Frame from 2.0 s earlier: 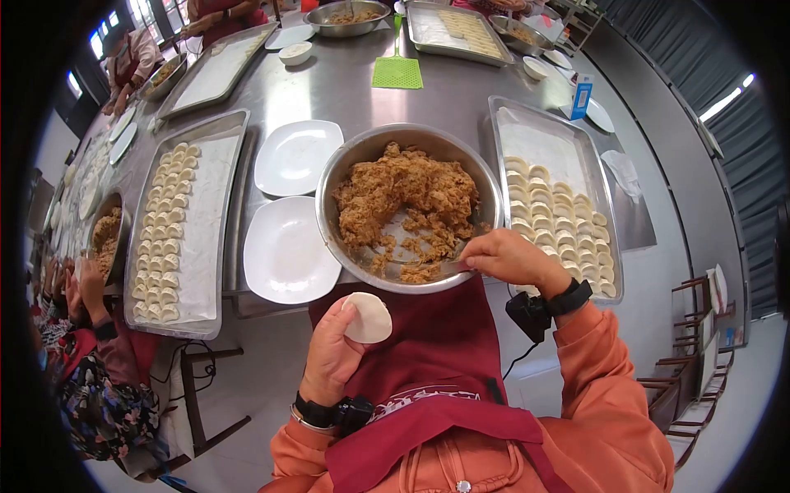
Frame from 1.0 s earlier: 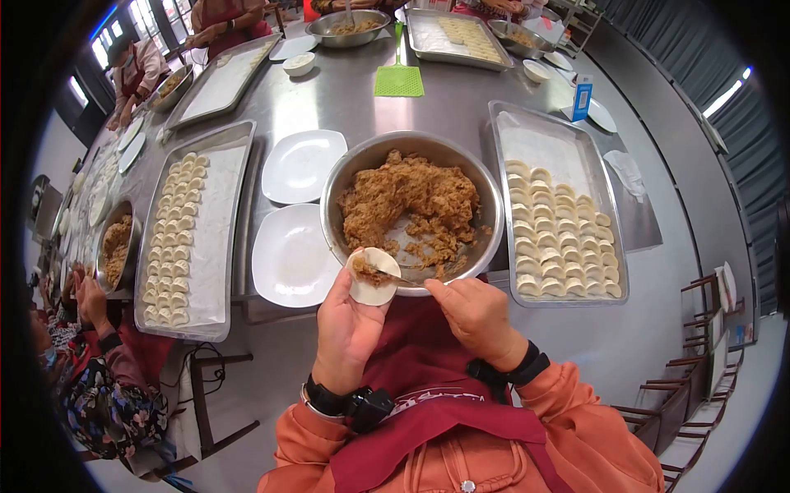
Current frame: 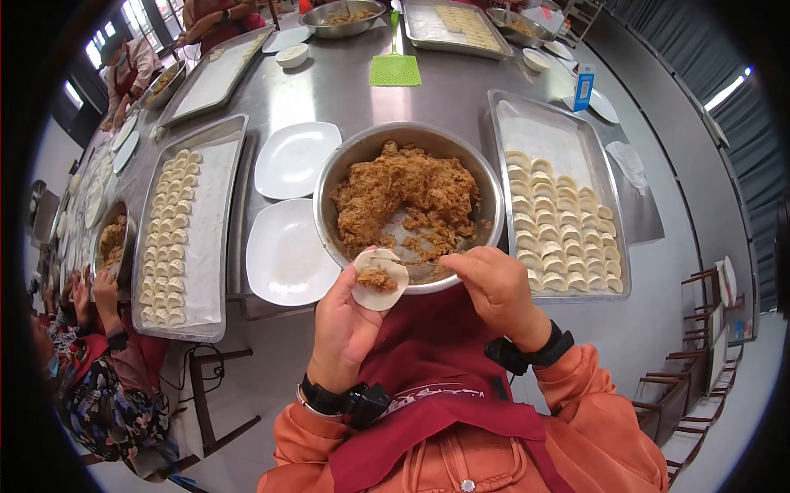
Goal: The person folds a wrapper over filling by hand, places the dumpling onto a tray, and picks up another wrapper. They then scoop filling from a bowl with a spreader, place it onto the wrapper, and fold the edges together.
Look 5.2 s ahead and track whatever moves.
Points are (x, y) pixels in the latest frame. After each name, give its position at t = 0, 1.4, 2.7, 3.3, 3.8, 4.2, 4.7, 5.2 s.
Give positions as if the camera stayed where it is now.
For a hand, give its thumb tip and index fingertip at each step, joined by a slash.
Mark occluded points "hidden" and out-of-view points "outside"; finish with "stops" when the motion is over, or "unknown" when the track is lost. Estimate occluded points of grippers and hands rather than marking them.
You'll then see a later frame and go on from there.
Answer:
round white dumpling wrapper: (379, 280) (394, 292) hidden hidden (398, 304) (395, 299) (394, 301) (388, 298)
flat metal filling spreader: (417, 263) (427, 280) (432, 292) (431, 283) (426, 290) (421, 296) (427, 286) (443, 259)
left hand: (352, 267)/(375, 248) (363, 274)/(392, 260) unknown
right hand: (462, 274)/(447, 260) (459, 276)/(452, 269) (474, 279)/(470, 273) (475, 274)/(468, 270) (464, 281)/(461, 276) (460, 287)/(458, 281) (465, 284)/(463, 282) (478, 267)/(478, 264)

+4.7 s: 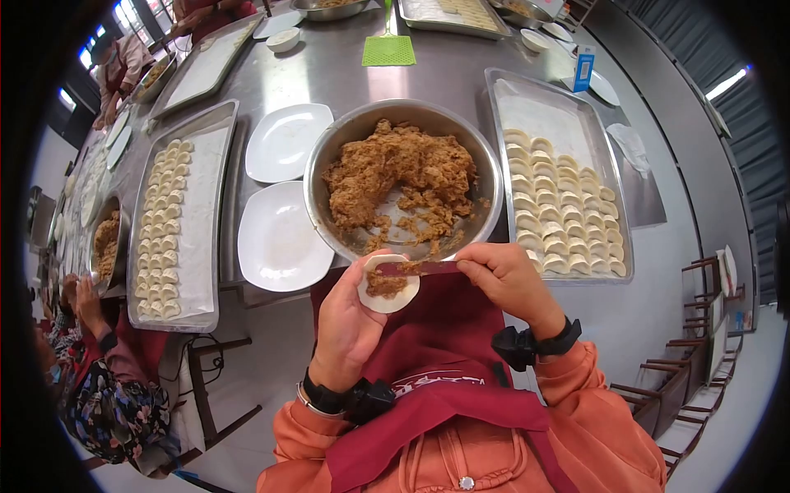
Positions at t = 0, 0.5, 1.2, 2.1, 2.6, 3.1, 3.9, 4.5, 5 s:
flat metal filling spreader: (422, 267) (439, 239) (445, 239) hidden hidden (446, 237) stops
left hand: (355, 262)/(385, 249) (352, 262)/(380, 250) (354, 265)/(380, 251) (382, 282)/(402, 260) (414, 301)/(410, 259) (407, 298)/(402, 265) (412, 291)/(404, 262) stops
right hand: (462, 265)/(461, 263) (477, 247)/(477, 244) (466, 254)/(475, 246) (406, 297)/(410, 284) (407, 289)/(413, 270) (407, 296)/(413, 269) (416, 279)/(425, 273) stops

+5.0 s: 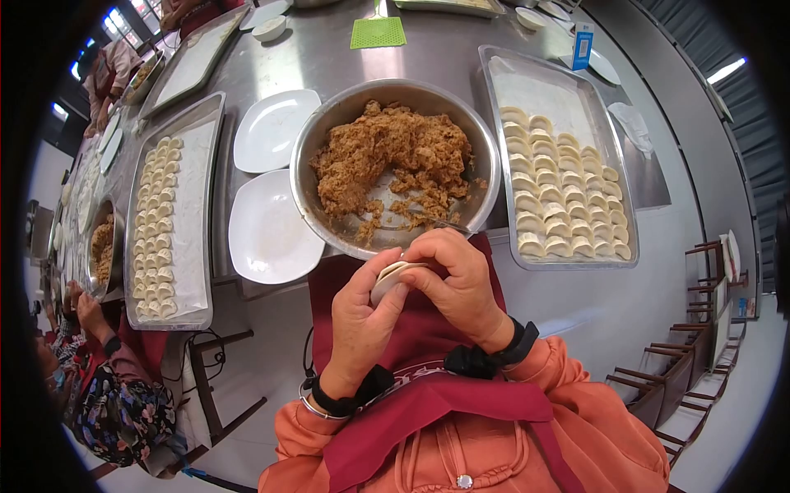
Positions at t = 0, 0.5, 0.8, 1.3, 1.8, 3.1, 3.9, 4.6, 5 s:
right hand: (404, 272)/(416, 261) (402, 274)/(409, 262) (404, 274)/(409, 263) (404, 275)/(410, 264) (403, 275)/(404, 264) (408, 281)/(407, 270) (406, 288)/(408, 278) (404, 285)/(407, 273) (402, 281)/(405, 269)

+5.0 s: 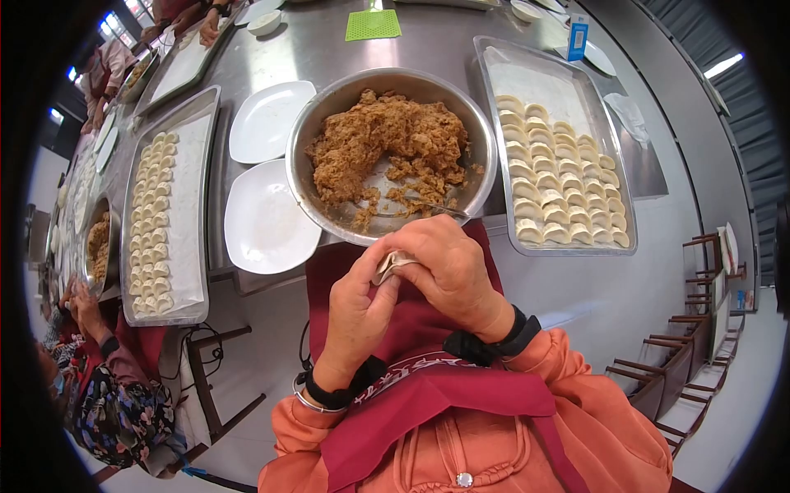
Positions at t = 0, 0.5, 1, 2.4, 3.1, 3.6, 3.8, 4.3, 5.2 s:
round white dumpling wrapper: (393, 265) (393, 265) (396, 263) (409, 297) (416, 303) (410, 300) (402, 304) (396, 303) (393, 303)
left hand: (395, 275)/(391, 237) (387, 269)/(387, 241) (392, 275)/(391, 238) (414, 308)/(402, 253) (428, 313)/(408, 261) (421, 307)/(400, 258) (421, 305)/(401, 261) (416, 301)/(411, 273) (410, 299)/(410, 274)
right hand: (399, 264)/(402, 251) (399, 265)/(401, 250) (398, 263)/(400, 253) (413, 299)/(420, 289) (418, 310)/(424, 303) (408, 305)/(410, 299) (406, 306)/(408, 299) (404, 301)/(404, 296) (401, 301)/(400, 293)

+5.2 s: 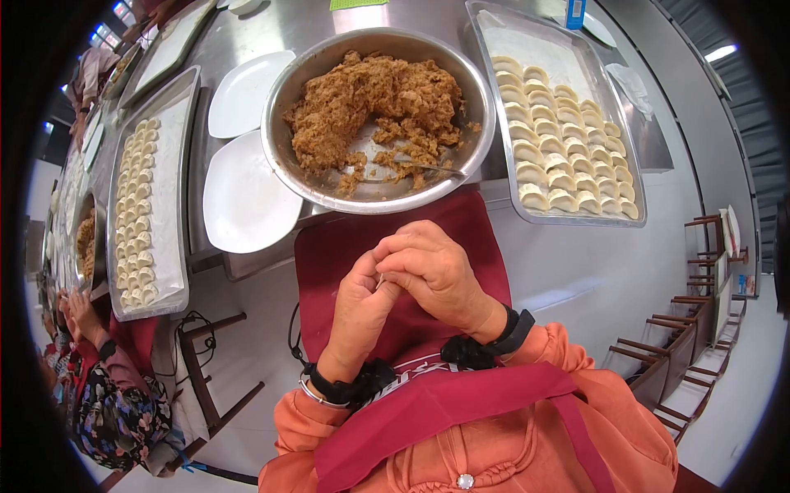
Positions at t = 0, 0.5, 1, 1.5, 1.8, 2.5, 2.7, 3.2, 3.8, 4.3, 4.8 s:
round white dumpling wrapper: (381, 279) (384, 272) (382, 268) (384, 270) (394, 264) (391, 266) (396, 261) (396, 260) (395, 261) stops
left hand: (402, 273)/(401, 245) (398, 270)/(398, 242) (395, 267)/(397, 242) (393, 273)/(392, 238) (391, 279)/(395, 241) (370, 265)/(393, 237) (369, 263)/(393, 236) (368, 260)/(392, 235) (370, 256)/(392, 235) (371, 255)/(392, 237) (362, 254)/(394, 240)
right hand: (390, 275)/(389, 266) (390, 272)/(388, 263) (389, 266)/(387, 257) (393, 268)/(387, 256) (394, 267)/(386, 251) (397, 267)/(385, 243) (396, 267)/(385, 237) (397, 266)/(388, 233) (395, 264)/(388, 236) (395, 262)/(385, 241) (392, 275)/(385, 244)

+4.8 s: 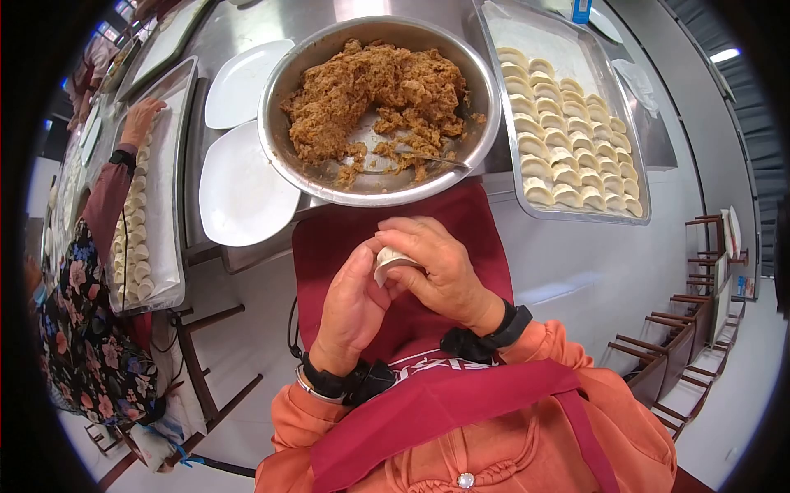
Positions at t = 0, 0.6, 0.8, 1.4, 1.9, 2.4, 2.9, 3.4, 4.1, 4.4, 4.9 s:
round white dumpling wrapper: (393, 261) (393, 272) (388, 278) (393, 270) (408, 277) (519, 254) (602, 44) (519, 25) (504, 34) (515, 27) (504, 7)
left hand: (360, 248)/(394, 234) (363, 247)/(400, 239) (366, 249)/(402, 241) (369, 251)/(396, 243) (386, 258)/(407, 245) (415, 270)/(434, 260) (399, 259)/(412, 252) (380, 238)/(393, 235) (359, 240)/(362, 231) (369, 236)/(380, 230) (356, 245)/(369, 237)
right hand: (391, 270)/(384, 238) (398, 270)/(392, 255) (398, 272)/(393, 259) (398, 278)/(388, 248) (414, 281)/(404, 254) (498, 264)/(499, 239) (583, 59)/(579, 46) (514, 37)/(513, 31) (502, 43)/(496, 40) (512, 36)/(511, 30) (553, 163)/(550, 133)

